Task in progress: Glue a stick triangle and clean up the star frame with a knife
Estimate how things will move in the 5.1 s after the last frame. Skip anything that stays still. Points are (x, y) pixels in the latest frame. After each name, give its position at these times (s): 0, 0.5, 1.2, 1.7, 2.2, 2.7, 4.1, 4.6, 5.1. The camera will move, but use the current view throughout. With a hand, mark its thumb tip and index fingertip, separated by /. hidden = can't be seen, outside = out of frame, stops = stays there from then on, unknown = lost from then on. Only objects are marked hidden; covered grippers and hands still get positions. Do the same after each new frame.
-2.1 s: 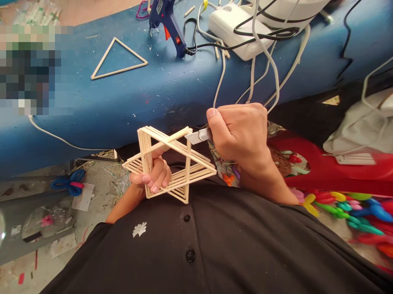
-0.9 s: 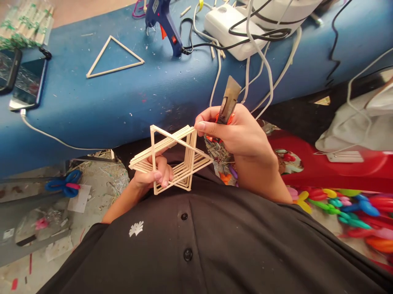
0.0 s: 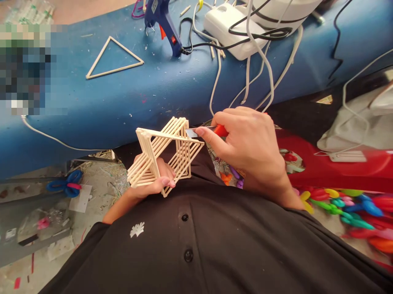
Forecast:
wooden stick star frame: (165, 155) (165, 155) (163, 156) (165, 155) (168, 155) (169, 153) (171, 153) stops
orange utility knife: (217, 131) (218, 128) (224, 124) (220, 125) (211, 129) (211, 123) (207, 124) (216, 124) (216, 123)
left hand: (169, 179)/(168, 184) (170, 179)/(170, 184) (159, 177)/(162, 173) (170, 178)/(168, 183) (180, 175)/(178, 183) (180, 172)/(176, 179) (186, 172)/(174, 172) (182, 173)/(178, 180) (180, 173)/(175, 179)
right hand: (194, 130)/(219, 140) (193, 124)/(217, 137) (197, 118)/(220, 130) (192, 131)/(205, 130) (193, 129)/(187, 132) (192, 125)/(191, 128) (193, 128)/(191, 130) (198, 128)/(198, 133) (198, 130)/(199, 134)

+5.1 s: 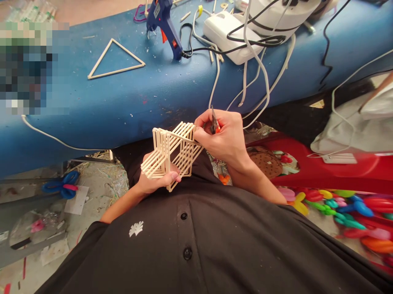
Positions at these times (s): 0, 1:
orange utility knife: (216, 124) (221, 140)
right hand: (197, 130)/(198, 134) (192, 138)/(192, 137)

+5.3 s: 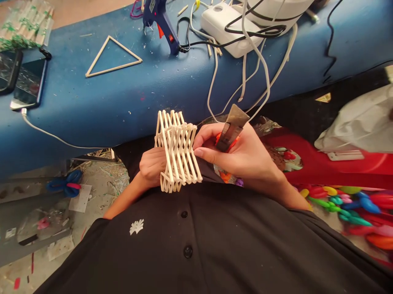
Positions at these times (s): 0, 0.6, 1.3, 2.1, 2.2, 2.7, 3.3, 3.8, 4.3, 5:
wooden stick star frame: (177, 152) (181, 151) (164, 144) (174, 138) (170, 139) (161, 145) (169, 153) (168, 158) (169, 160) (165, 159)
orange utility knife: (228, 136) (221, 135) (263, 121) (217, 118) (212, 121) (205, 125) (208, 120) (201, 127) (197, 133) (191, 128)
left hand: (180, 170)/(170, 171) (180, 166)/(185, 162) (166, 164)/(165, 166) (126, 162)/(165, 139) (149, 174)/(163, 139) (166, 152)/(169, 142) (170, 181)/(184, 154) (183, 180)/(185, 151) (182, 185)/(187, 155) (170, 182)/(178, 156)
right hand: (185, 155)/(197, 153) (198, 155)/(210, 155) (232, 131)/(242, 133) (187, 128)/(189, 121) (185, 131)/(187, 125) (194, 131)/(191, 130) (166, 132)/(173, 129) (197, 111)/(210, 136) (194, 117)/(213, 137) (190, 109)/(200, 132)

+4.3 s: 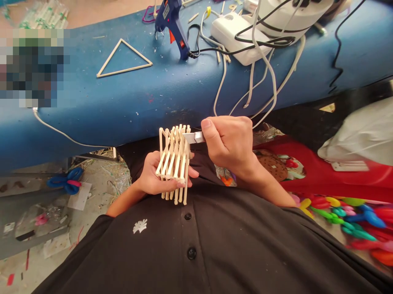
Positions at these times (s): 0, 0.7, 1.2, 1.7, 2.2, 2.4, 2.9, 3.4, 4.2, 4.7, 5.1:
wooden stick star frame: (175, 162) (171, 161) (171, 158) (176, 158) (172, 158) (170, 158) (173, 144) (173, 145) (172, 149) (170, 154) (173, 148)
orange utility knife: (205, 136) (199, 131) (212, 124) (229, 116) (225, 114) (208, 125) (220, 111) (224, 114) (214, 126) (272, 82) (228, 125)
left hand: (187, 187)/(194, 158) (176, 183)/(185, 158) (172, 183)/(184, 157) (184, 180)/(192, 156) (152, 167)/(176, 158) (142, 150)/(169, 153) (138, 140)/(171, 134) (169, 163)/(174, 127) (166, 166)/(174, 134) (162, 166)/(171, 129) (168, 164)/(176, 132)
right hand: (202, 121)/(221, 141) (199, 113)/(207, 135) unknown

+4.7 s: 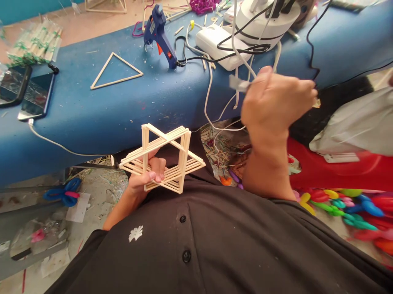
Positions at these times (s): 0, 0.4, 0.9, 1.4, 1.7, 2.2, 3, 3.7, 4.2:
wooden stick star frame: (164, 158) (167, 152) (169, 153) (173, 154) (173, 153) (177, 151) (174, 148) (175, 156) (172, 152)
orange utility knife: (253, 87) (217, 127) (225, 121) (235, 113) (265, 115) (215, 125) (216, 125) (205, 135) (208, 130)
left hand: (156, 170)/(164, 134) (162, 168)/(169, 137) (169, 170)/(167, 176) (168, 168)/(177, 139) (170, 167)/(180, 149) (151, 142)/(180, 143) (154, 151)/(168, 141) (175, 176)/(177, 155) (188, 177)/(175, 158)
right hand: (214, 91)/(214, 110) (194, 133)/(208, 133) (198, 124)/(198, 131) (203, 117)/(210, 126) (243, 115)/(254, 125) (188, 133)/(192, 134) (191, 130)/(192, 126) (204, 118)/(215, 139) (207, 109)/(213, 135)

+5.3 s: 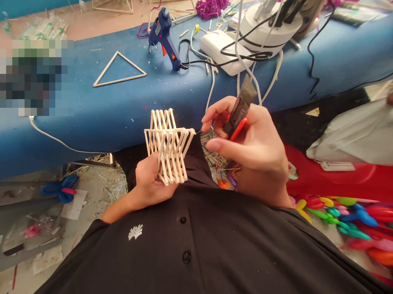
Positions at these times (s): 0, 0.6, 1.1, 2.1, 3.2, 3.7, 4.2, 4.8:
wooden stick star frame: (168, 146) (165, 145) (159, 141) (163, 151) (184, 171) (179, 159) (177, 157) (178, 162)
orange utility knife: (236, 117) (227, 129) (255, 107) (217, 130) (211, 133) (214, 127) (206, 136) (214, 133)
left hand: (181, 171)/(175, 163) (176, 169)/(174, 164) (169, 163)/(169, 162) unknown
right hand: (199, 139)/(205, 128) (197, 134)/(202, 141) (220, 110)/(224, 122) (190, 160)/(178, 135) (196, 117)/(230, 125) (201, 134)/(205, 133) (190, 139)/(207, 144) (198, 137)/(215, 140)

